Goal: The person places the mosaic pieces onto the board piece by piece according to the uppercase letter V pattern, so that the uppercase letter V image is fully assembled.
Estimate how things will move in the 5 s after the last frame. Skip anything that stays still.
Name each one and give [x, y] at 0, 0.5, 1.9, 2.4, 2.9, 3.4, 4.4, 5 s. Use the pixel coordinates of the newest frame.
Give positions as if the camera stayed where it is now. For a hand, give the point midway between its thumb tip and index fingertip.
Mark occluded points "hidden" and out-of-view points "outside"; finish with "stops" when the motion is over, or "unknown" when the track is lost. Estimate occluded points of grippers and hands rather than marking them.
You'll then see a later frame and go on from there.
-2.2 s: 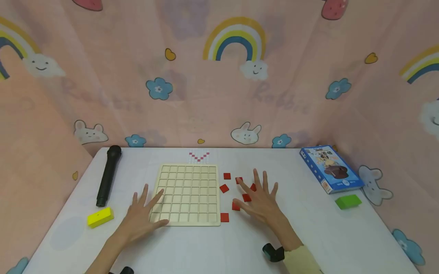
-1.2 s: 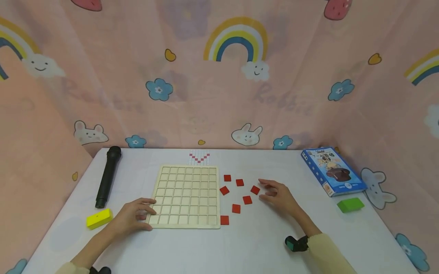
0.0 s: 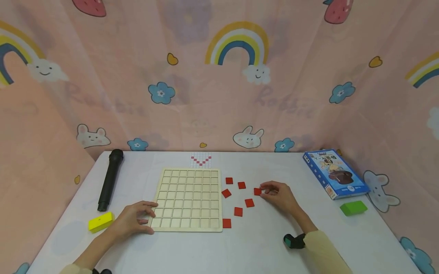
red square mosaic tile: [257, 192] [261, 190] [244, 201] [232, 204] [217, 205] [204, 207] [190, 212] [189, 212]
right hand: [267, 189] [270, 188] [254, 199] [242, 201] [227, 202] [214, 205] [200, 208] [197, 208]

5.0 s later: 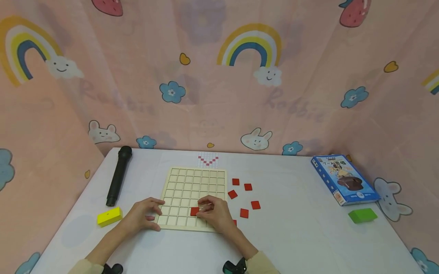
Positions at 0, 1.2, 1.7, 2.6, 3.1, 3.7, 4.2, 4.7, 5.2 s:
red square mosaic tile: [256, 205] [256, 205] [256, 205] [256, 204] [256, 202] [247, 202] [236, 203] [221, 201] [207, 200]
right hand: [204, 208] [235, 198] [259, 197] [264, 201] [266, 200] [257, 200] [245, 200] [230, 199] [216, 198]

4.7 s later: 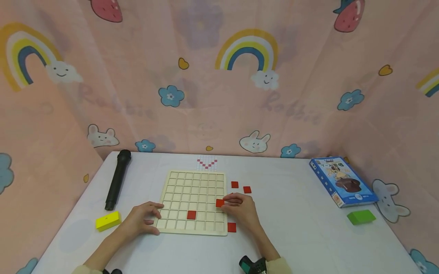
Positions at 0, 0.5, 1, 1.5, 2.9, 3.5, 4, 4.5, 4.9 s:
red square mosaic tile: [220, 203] [207, 203] [196, 203] [189, 203] [184, 206] stops
right hand: [229, 201] [215, 201] [204, 201] [197, 202] [199, 199] [238, 187] [256, 186] stops

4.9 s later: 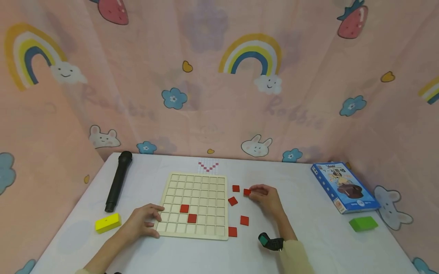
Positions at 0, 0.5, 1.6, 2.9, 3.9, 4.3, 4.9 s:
red square mosaic tile: [247, 193] [227, 193] [187, 197] [178, 199] stops
right hand: [256, 190] [236, 191] [195, 196] [188, 197] [198, 193] [222, 190] [247, 187]

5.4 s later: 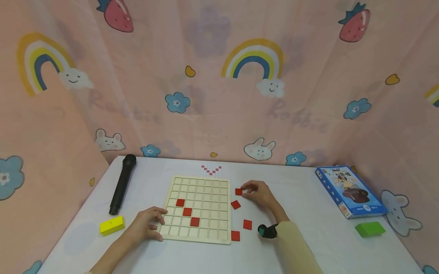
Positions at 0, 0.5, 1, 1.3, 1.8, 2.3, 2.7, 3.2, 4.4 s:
red square mosaic tile: [239, 192] [242, 191] [219, 187] [199, 188] [180, 193] [175, 194] stops
right hand: [247, 190] [251, 188] [229, 186] [210, 187] [190, 191] [185, 191] [185, 191] [207, 192] [245, 203]

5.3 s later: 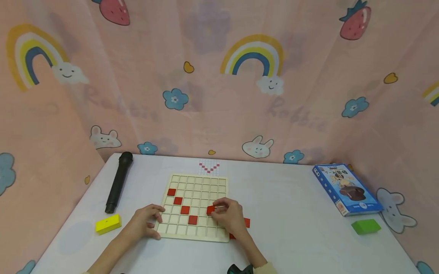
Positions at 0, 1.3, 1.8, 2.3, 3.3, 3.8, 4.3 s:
right hand: [219, 208] [214, 210] [214, 209] [216, 207] [255, 208] [254, 221] [256, 217]

